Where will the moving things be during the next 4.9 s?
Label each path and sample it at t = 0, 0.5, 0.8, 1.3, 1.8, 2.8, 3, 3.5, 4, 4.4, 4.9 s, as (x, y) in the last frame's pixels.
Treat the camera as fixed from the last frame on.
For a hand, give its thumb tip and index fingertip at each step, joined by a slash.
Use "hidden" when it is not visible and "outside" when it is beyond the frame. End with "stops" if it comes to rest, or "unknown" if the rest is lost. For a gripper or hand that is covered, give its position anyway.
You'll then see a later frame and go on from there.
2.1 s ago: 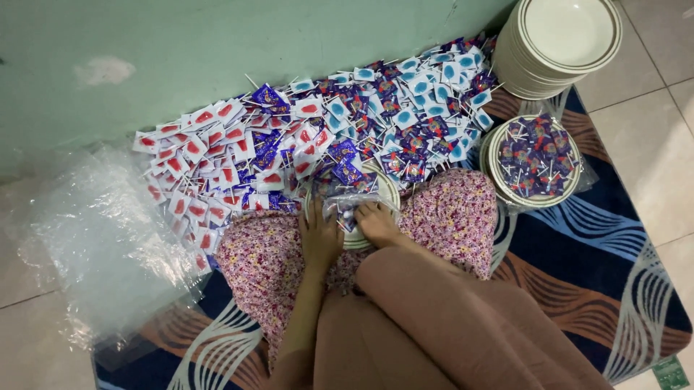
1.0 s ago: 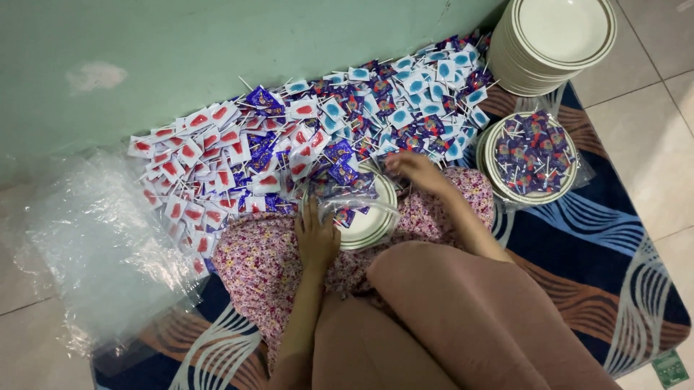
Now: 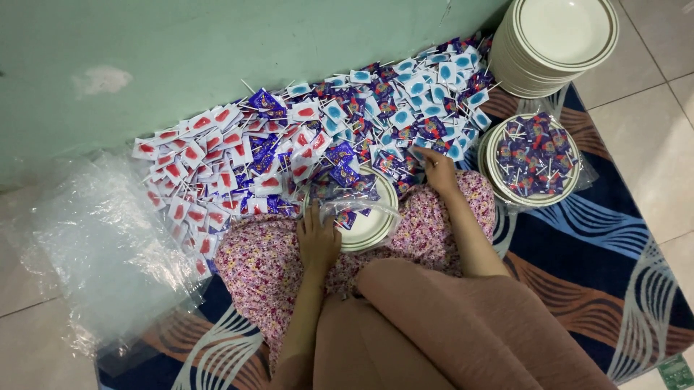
purple and blue wrapped lollipop: (419, 155) (354, 219) (345, 230) (347, 222) stops
purple and blue wrapped lollipop: hidden hidden hidden hidden hidden hidden hidden hidden hidden (411, 161) (406, 142)
right hand: (423, 158)/(410, 147) (368, 222)/(354, 212) (353, 222)/(344, 219) (347, 227)/(359, 229) (354, 257)/(355, 222) (407, 165)/(404, 160) (410, 176)/(403, 152) (410, 174)/(409, 162) (411, 173)/(409, 162) (407, 176)/(412, 170) (417, 155)/(413, 147)

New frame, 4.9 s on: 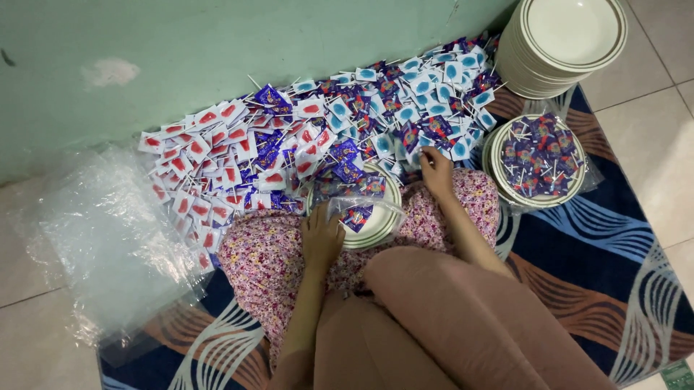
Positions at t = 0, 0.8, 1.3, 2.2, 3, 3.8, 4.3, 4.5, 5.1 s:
purple and blue wrapped lollipop: (412, 142) (353, 222) (354, 218) (354, 218) (354, 218) hidden hidden hidden hidden
purple and blue wrapped lollipop: hidden hidden hidden (415, 172) (424, 164) (351, 219) (361, 226) stops
left hand: (339, 224)/(338, 216) (343, 229)/(343, 219) (340, 226)/(340, 223) (338, 225)/(335, 223) (338, 226)/(335, 222) (336, 225)/(341, 212) (342, 230)/(346, 229) stops
right hand: (422, 155)/(419, 148) (360, 226)/(354, 220) (366, 227)/(372, 224) (411, 188)/(417, 164) (414, 162)/(415, 155) (360, 223)/(358, 222) (363, 224)/(359, 218) (358, 228)/(362, 227) (363, 235)/(367, 229)

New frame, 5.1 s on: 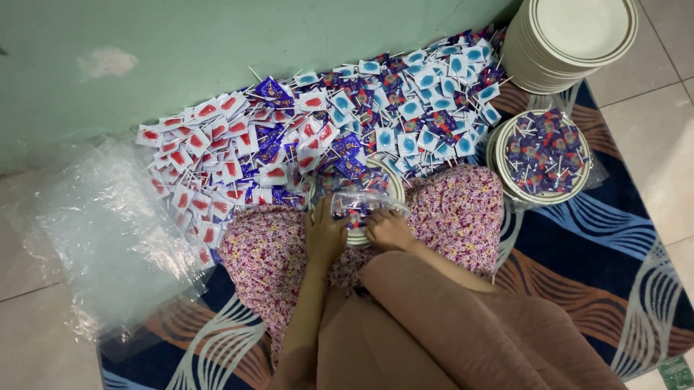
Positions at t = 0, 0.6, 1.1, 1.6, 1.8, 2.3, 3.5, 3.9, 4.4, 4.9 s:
purple and blue wrapped lollipop: hidden hidden (430, 141) (438, 144) (427, 136) (355, 215) hidden hidden hidden hidden
left hand: (344, 227)/(349, 220) (341, 222)/(345, 219) (341, 222)/(345, 216) (341, 223)/(345, 217) (341, 222)/(344, 215) (338, 220)/(339, 199) (336, 220)/(337, 214) stops
right hand: (365, 230)/(369, 225) (419, 162)/(440, 133) (425, 159)/(422, 151) (450, 144)/(446, 139) (445, 155)/(437, 152) (370, 223)/(362, 214) (411, 168)/(415, 140) (409, 172)/(397, 145) (377, 163)/(369, 133) (383, 156)/(381, 145)

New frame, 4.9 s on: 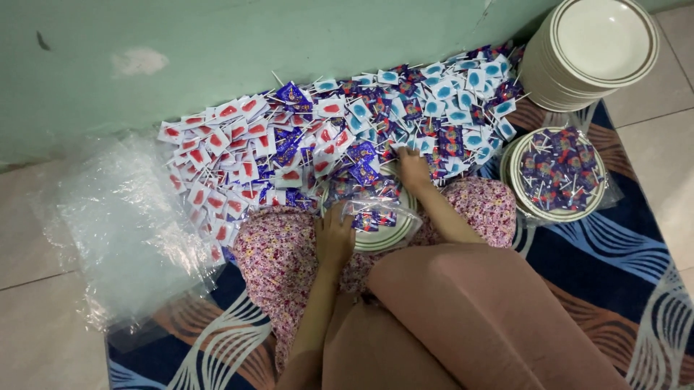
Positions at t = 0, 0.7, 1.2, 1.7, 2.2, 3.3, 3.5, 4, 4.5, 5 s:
purple and blue wrapped lollipop: (399, 151) (397, 221) (377, 206) (373, 212) hidden hidden hidden hidden hidden hidden
purple and blue wrapped lollipop: hidden hidden hidden hidden hidden hidden hidden (438, 166) (437, 168) (417, 179)
right hand: (398, 165)/(397, 154) (402, 216)/(391, 209) (381, 221)/(376, 209) (374, 224)/(374, 211) (368, 225)/(378, 207) (388, 219)/(387, 221) (440, 157)/(439, 154) (429, 172)/(430, 156) (436, 178)/(435, 160) (424, 179)/(425, 168)

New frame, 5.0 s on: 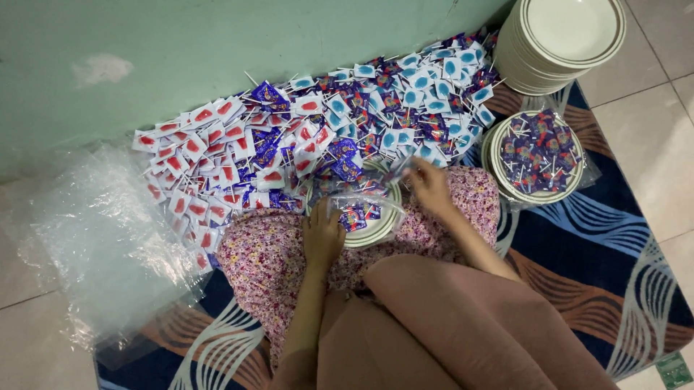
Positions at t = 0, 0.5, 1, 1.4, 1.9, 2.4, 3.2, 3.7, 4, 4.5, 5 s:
purple and blue wrapped lollipop: (397, 173) (346, 215) (349, 213) hidden hidden hidden hidden hidden hidden hidden hidden
right hand: (404, 173)/(404, 162) (353, 218)/(349, 216) (353, 216)/(353, 206) (357, 216)/(358, 205) (347, 212)/(358, 206) (376, 209)/(363, 203) (408, 176)/(418, 137) (408, 169)/(415, 151) (417, 158)/(421, 152) (409, 163)/(410, 144) (412, 163)/(410, 147)

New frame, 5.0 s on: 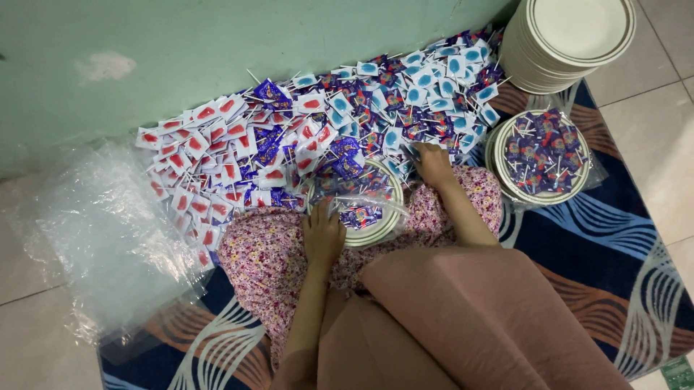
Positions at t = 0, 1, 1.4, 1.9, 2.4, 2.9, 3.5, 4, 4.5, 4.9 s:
purple and blue wrapped lollipop: hidden hidden (415, 160) (388, 202) (349, 213) (353, 213) (352, 215) hidden hidden hidden
right hand: (414, 162)/(413, 146) (418, 160)/(404, 140) (411, 179)/(412, 161) (397, 199)/(384, 192) (353, 220)/(348, 205) (368, 217)/(362, 204) (360, 223)/(357, 216) (372, 230)/(371, 226) (438, 162)/(439, 145) (422, 172)/(424, 151)

